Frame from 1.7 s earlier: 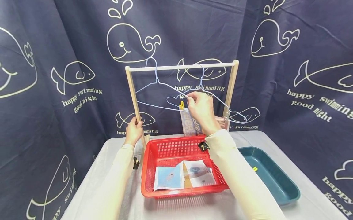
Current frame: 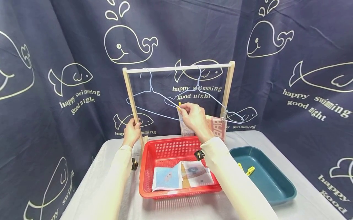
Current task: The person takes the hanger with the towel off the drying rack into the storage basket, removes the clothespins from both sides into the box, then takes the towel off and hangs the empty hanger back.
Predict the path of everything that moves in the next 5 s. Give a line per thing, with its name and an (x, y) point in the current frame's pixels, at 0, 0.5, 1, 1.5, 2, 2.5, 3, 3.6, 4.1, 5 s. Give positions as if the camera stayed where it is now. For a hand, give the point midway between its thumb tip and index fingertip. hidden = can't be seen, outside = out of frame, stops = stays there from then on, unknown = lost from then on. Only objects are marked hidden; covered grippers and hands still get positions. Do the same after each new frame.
striped towel with lettering: (211, 126) (211, 126) (211, 126) (211, 126) (211, 126) (211, 126) (202, 125) (202, 125) (203, 125) (208, 124)
grey clothespin: (223, 116) (223, 116) (223, 116) (223, 116) (223, 116) (223, 116) (223, 116) (223, 116) (224, 116) (235, 111)
right hand: (183, 108) (185, 109) (192, 109) (205, 107) (225, 98) (232, 101) (229, 106) (228, 109) (230, 108) (242, 101)

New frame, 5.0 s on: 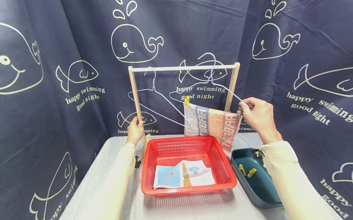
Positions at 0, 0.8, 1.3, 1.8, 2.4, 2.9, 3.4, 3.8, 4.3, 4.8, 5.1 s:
light blue wire hanger: (211, 92) (212, 109) (209, 120) (209, 126) (210, 126) (211, 122) (211, 107) (207, 101) (192, 108) (188, 110) (187, 111)
striped towel with lettering: (212, 124) (218, 134) (215, 140) (214, 142) (216, 142) (219, 139) (223, 133) (208, 143) (201, 155) (195, 157) (192, 157)
grey clothespin: (239, 112) (244, 129) (244, 143) (247, 150) (249, 148) (250, 144) (253, 129) (247, 122) (232, 129) (227, 130) (222, 129)
yellow clothespin: (186, 101) (187, 122) (185, 139) (186, 147) (187, 147) (186, 140) (183, 123) (174, 119) (161, 130) (158, 132) (157, 132)
left hand: (145, 119) (145, 119) (145, 119) (145, 119) (145, 119) (145, 119) (145, 119) (145, 119) (138, 120) (131, 115) (141, 116)
right hand: (246, 102) (250, 119) (248, 131) (250, 137) (253, 136) (256, 132) (259, 118) (255, 111) (238, 117) (231, 118) (227, 119)

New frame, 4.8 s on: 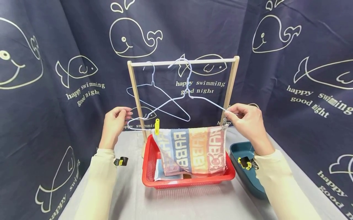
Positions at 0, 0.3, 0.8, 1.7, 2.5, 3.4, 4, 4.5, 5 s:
light blue wire hanger: (187, 105) (186, 106) (185, 109) (184, 117) (182, 115) stops
grey clothespin: (225, 124) (221, 123) (216, 127) (215, 131) (215, 130) stops
yellow clothespin: (157, 126) (157, 127) (157, 130) (157, 138) stops
left hand: (131, 111) (140, 111) (152, 122) (153, 129) stops
right hand: (230, 112) (226, 114) (222, 118) (221, 125) (224, 120) (219, 127) (218, 128) stops

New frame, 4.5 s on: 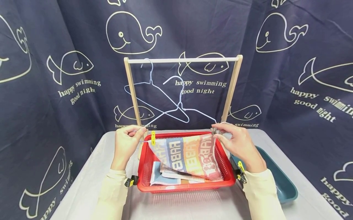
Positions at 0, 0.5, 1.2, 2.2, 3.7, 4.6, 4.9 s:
grey clothespin: (214, 131) (214, 131) (213, 130) (214, 130) (222, 124) (246, 124) (251, 128)
right hand: (218, 132) (218, 132) (219, 131) (221, 128) (230, 122) (250, 122) (256, 125)

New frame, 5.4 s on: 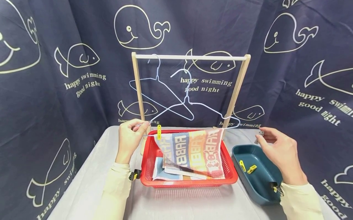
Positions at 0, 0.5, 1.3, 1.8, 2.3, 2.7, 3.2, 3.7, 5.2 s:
striped towel with lettering: (191, 152) (191, 152) (191, 152) (191, 152) (191, 152) (191, 152) (190, 152) (190, 152) (182, 156)
grey clothespin: (260, 134) (261, 145) (257, 153) (257, 154) (257, 163) stops
right hand: (262, 132) (264, 143) (261, 152) (261, 152) (261, 151) (262, 144) (257, 135) (234, 136) (170, 129)

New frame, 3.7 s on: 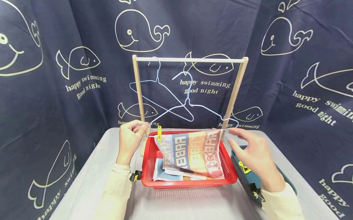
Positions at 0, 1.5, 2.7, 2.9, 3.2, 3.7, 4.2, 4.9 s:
striped towel with lettering: (190, 152) (183, 156) (182, 157) (181, 157) (181, 157) (182, 156) (182, 156) (184, 155)
yellow clothespin: (159, 133) (160, 133) (160, 134) (161, 134) (161, 134) (161, 134) (162, 135) (170, 127)
right hand: (234, 136) (170, 130) (162, 132) (162, 133) (162, 132) (162, 131) (163, 129) (172, 125)

